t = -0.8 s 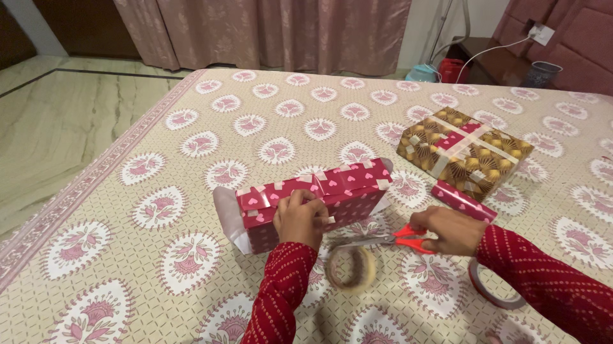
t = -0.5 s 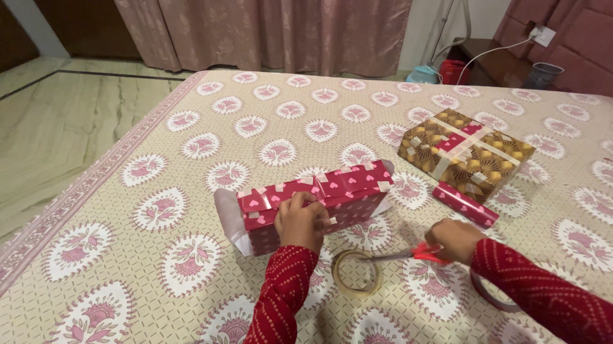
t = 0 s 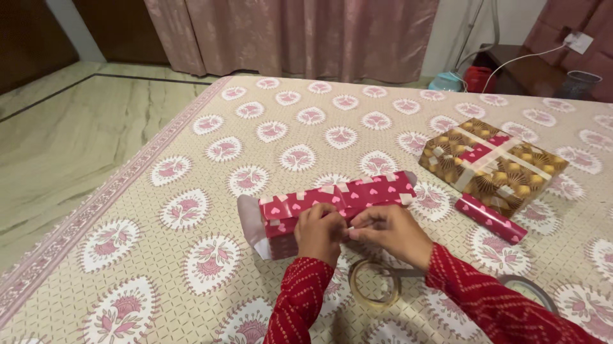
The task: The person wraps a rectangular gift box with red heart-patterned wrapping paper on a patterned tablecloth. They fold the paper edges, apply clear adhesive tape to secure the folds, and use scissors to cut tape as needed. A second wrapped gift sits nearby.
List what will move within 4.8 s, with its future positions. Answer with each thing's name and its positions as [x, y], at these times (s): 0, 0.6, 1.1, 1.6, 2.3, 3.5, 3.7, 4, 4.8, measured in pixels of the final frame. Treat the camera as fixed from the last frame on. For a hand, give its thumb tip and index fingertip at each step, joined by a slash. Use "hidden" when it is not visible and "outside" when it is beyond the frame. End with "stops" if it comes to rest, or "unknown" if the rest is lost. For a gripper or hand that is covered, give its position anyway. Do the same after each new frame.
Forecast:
small piece of tape: [349, 231] [345, 194] [350, 195] [307, 197] [321, 192] [349, 215] [346, 214] [316, 211] hidden
left hand: [343, 233]/[343, 229] [338, 214]/[330, 204] [287, 233]/[293, 210] [291, 233]/[284, 215] [280, 217]/[270, 226] [276, 219]/[272, 226] [277, 221]/[272, 227] [276, 220]/[271, 225] [277, 223]/[271, 222]
right hand: [352, 235]/[353, 228] [350, 192]/[349, 198] [353, 192]/[351, 198] [312, 197]/[311, 198] [326, 192]/[319, 196] [354, 213]/[352, 203] [351, 213]/[349, 201] [323, 210]/[318, 206] [280, 226]/[281, 218]

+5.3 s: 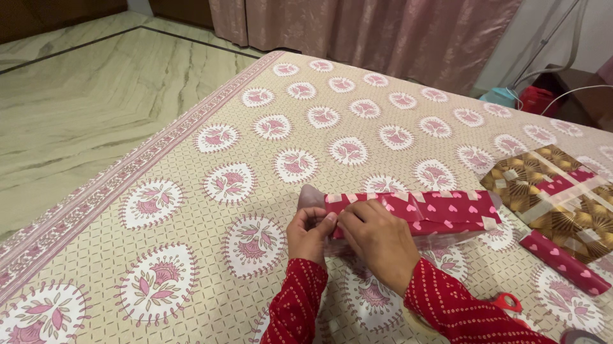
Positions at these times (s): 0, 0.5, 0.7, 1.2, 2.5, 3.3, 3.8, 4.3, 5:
small piece of tape: hidden hidden [340, 213] [339, 219] hidden [336, 226] stops
left hand: [332, 215]/[326, 214] [329, 214]/[324, 213] [333, 212]/[327, 215] [333, 215]/[325, 213] [331, 225]/[338, 213] [398, 259]/[404, 222] [400, 261]/[407, 221] [407, 262]/[410, 220] [404, 262]/[402, 225]
right hand: [344, 228]/[346, 219] [357, 254]/[343, 218] [357, 246]/[342, 217] [359, 243]/[338, 221] [433, 227]/[431, 214] [430, 231]/[425, 214] [429, 229]/[430, 206] [433, 228]/[430, 208] [424, 254]/[418, 223]

